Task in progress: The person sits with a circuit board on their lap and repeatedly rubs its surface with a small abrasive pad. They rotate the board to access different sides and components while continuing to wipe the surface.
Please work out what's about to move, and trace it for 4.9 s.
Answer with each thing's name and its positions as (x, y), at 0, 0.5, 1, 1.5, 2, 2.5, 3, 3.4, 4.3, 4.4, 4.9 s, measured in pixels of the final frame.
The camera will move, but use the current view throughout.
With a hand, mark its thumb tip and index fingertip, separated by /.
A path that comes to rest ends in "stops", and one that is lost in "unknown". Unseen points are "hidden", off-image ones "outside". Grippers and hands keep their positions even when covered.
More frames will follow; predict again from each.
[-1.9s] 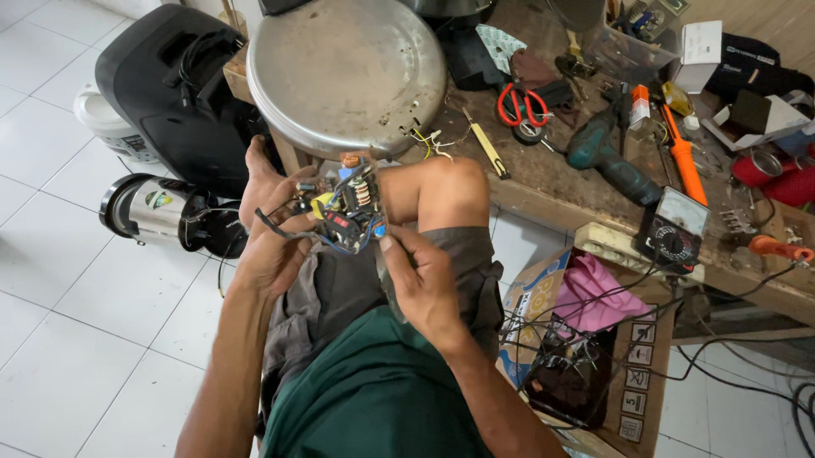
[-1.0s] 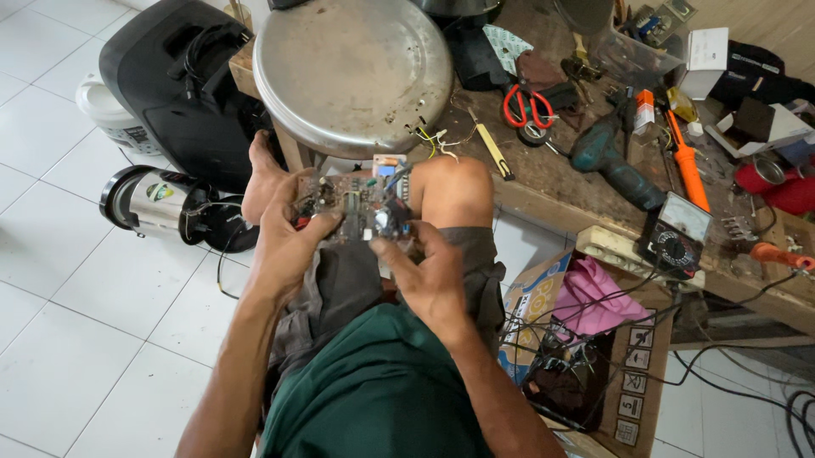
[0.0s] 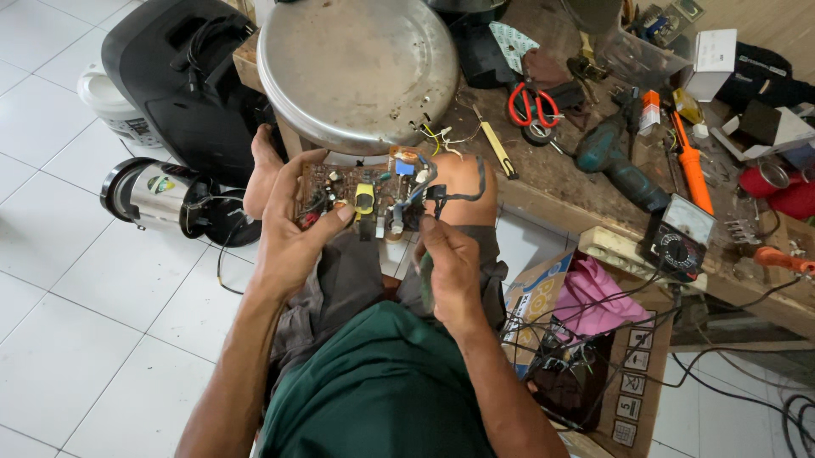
brown circuit board with components and wires: (363, 201) (368, 201) (367, 198) (360, 201) (366, 202) (368, 204) (376, 208) (381, 212) (387, 236) (382, 230) (355, 214)
rounded grey-green glass lens: (427, 280) (428, 278) (426, 280) (423, 280) (427, 278) (428, 275) (431, 276) (431, 277) (434, 259) (428, 258) (419, 273)
left hand: (351, 211)/(320, 154) (354, 219)/(323, 156) (348, 223)/(325, 162) (342, 231)/(309, 162) (347, 230)/(316, 163) (358, 244)/(323, 168) (362, 255)/(333, 177) (364, 257)/(338, 179) (399, 278)/(402, 255) (393, 267)/(393, 247) (366, 245)/(363, 238)
right hand: (424, 221)/(413, 262) (428, 220)/(417, 266) (425, 223)/(416, 264) (424, 220)/(412, 267) (430, 221)/(414, 267) (432, 216)/(415, 267) (433, 217)/(416, 265) (434, 224)/(416, 260) (436, 206)/(419, 225) (437, 212)/(423, 245) (431, 266)/(423, 278)

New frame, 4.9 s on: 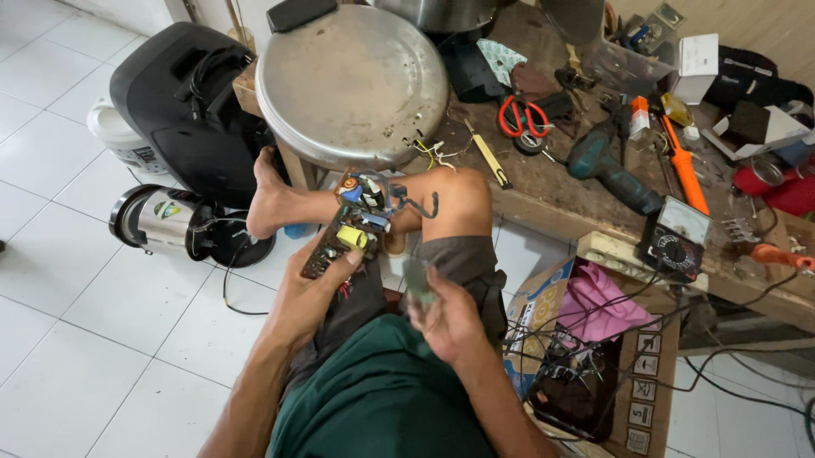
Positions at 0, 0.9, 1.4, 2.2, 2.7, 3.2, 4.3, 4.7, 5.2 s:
brown circuit board with components and wires: (352, 226) (359, 226) (357, 223) (359, 228) (359, 227) (356, 227) (330, 208) stops
rounded grey-green glass lens: (418, 282) (402, 260) (381, 260) (379, 269) (379, 270) (428, 246) (414, 254) stops
left hand: (363, 255)/(360, 249) (364, 261)/(368, 238) (358, 262)/(366, 260) (359, 259)/(374, 250) (360, 259)/(374, 256) (306, 224)/(362, 224) (304, 218)/(327, 200) (304, 219)/(326, 198) (307, 228)/(321, 204)
right hand: (429, 275)/(422, 287) (424, 285)/(435, 281) (404, 293)/(414, 284) (403, 301)/(411, 291) (402, 300)/(406, 289) (449, 277)/(450, 270) (431, 286)/(440, 245) stops

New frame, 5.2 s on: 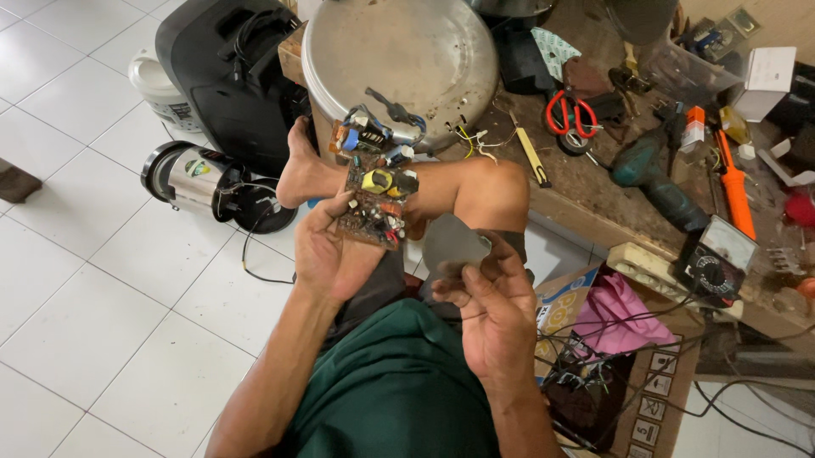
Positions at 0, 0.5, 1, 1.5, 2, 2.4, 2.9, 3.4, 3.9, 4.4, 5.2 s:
brown circuit board with components and wires: (376, 186) (372, 199) (370, 199) (370, 199) (389, 193) (347, 176) (322, 182) (309, 184) (332, 179) (305, 170) (303, 181)
rounded grey-green glass lens: (453, 247) (455, 255) (455, 258) (454, 260) (438, 253) (429, 246) (409, 230) (407, 225) (415, 230) (426, 213) (411, 215)
left hand: (352, 203)/(369, 181) (340, 193)/(375, 185) (342, 201)/(360, 200) (341, 195)/(370, 188) (360, 204)/(395, 188) (346, 195)/(368, 174) (348, 221)/(350, 187) (328, 213)/(330, 187) (356, 215)/(359, 191) (313, 193)/(293, 154) (310, 205)/(303, 170)
right hand: (471, 278)/(480, 244) (478, 278)/(483, 250) (480, 279)/(484, 251) (480, 276)/(479, 253) (467, 274)/(467, 257) (455, 266)/(456, 250) (433, 248)/(432, 222) (433, 242)/(431, 216) (440, 244)/(433, 217) (450, 233)/(454, 208) (440, 236)/(435, 225)

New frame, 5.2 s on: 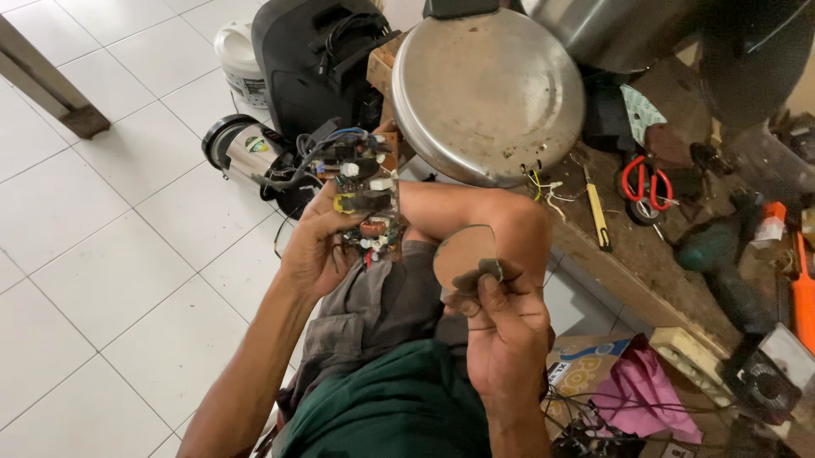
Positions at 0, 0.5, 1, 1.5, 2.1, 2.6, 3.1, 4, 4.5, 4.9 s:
brown circuit board with components and wires: (364, 197) (377, 207) (385, 212) (389, 217) (392, 218) (392, 217) (400, 217) (401, 224) stops
rounded grey-green glass lens: (466, 258) (479, 278) (446, 317) (435, 321) (448, 307) (453, 296) (428, 308) (436, 328) (437, 328) (430, 345)
left hand: (366, 223)/(366, 186) (390, 243)/(387, 193) (405, 253)/(398, 213) (390, 257)/(384, 209) (386, 251)/(390, 213) (385, 251)/(399, 197) (394, 249)/(405, 192) (388, 256)/(380, 235) (389, 255)/(399, 224) (384, 261)/(403, 211)
right hand: (492, 288)/(488, 274) (507, 298)/(502, 288) (438, 261)/(435, 265) (432, 266)/(427, 269) (460, 291)/(447, 301) (470, 317)/(454, 310) (457, 343)/(442, 324) (466, 362)/(461, 359) (467, 360)/(456, 357) (465, 378)/(457, 368)

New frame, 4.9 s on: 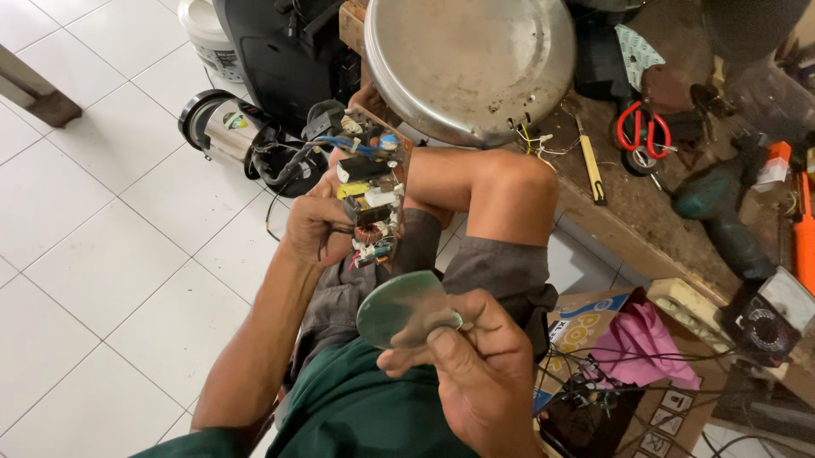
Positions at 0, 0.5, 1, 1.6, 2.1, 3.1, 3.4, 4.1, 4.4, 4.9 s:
brown circuit board with components and wires: (373, 190) (375, 195) (375, 195) (371, 186) (376, 169) (388, 176) (393, 180) (397, 197) (389, 196) (368, 200)
rounded grey-green glass lens: (404, 310) (404, 321) (405, 323) (404, 318) (470, 249) (467, 249) (466, 249) (455, 249) (444, 242) (421, 237)
left hand: (358, 227)/(374, 173) (356, 227)/(374, 194) (358, 229)/(373, 192) (358, 220)/(375, 165) (381, 197)/(368, 166) (376, 198)/(388, 158) (386, 210)/(395, 170) (366, 176)/(404, 172) (368, 194)/(388, 183) (341, 188)/(370, 185)
right hand: (441, 341)/(434, 331) (441, 351)/(431, 337) (443, 352)/(434, 338) (440, 348)/(430, 334) (493, 281)/(489, 280) (486, 281)/(487, 273) (486, 281)/(484, 270) (479, 277)/(475, 266) (467, 267)/(464, 253) (448, 257)/(444, 241)

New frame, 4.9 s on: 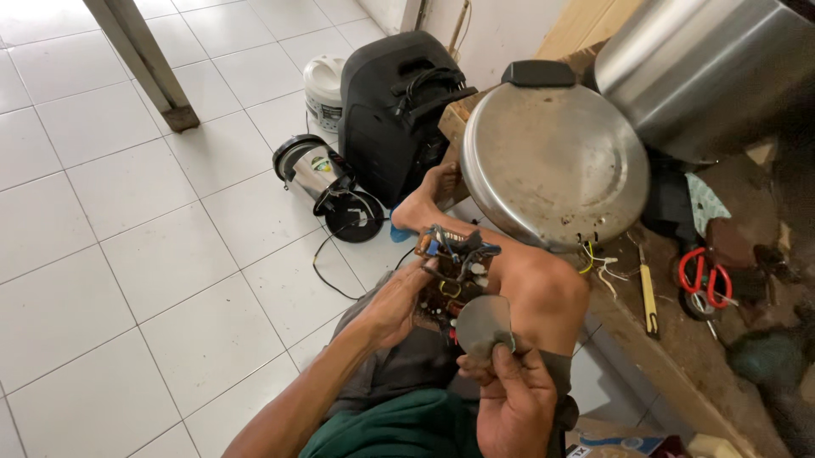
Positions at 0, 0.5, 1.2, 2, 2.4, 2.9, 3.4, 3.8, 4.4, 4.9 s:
rounded grey-green glass lens: (485, 328) (505, 318) (514, 318) (520, 322) (518, 324) (513, 327) (505, 327) (509, 326) (505, 324) (471, 341)
left hand: (436, 266)/(457, 270) (429, 267)/(452, 269) (455, 303)/(457, 282) (437, 288)/(451, 283) (438, 286)/(456, 277) (442, 285)/(458, 278) (447, 279)/(456, 299) (440, 295)/(451, 268) (445, 302)/(461, 277) (458, 305)/(473, 289)
right hand: (508, 357)/(505, 339) (525, 352)/(521, 339) (533, 351)/(526, 340) (537, 356)/(531, 344) (536, 359)/(529, 345) (530, 360)/(526, 348) (527, 359)/(523, 343) (527, 359)/(526, 347) (523, 358)/(521, 347) (493, 379)/(493, 365)

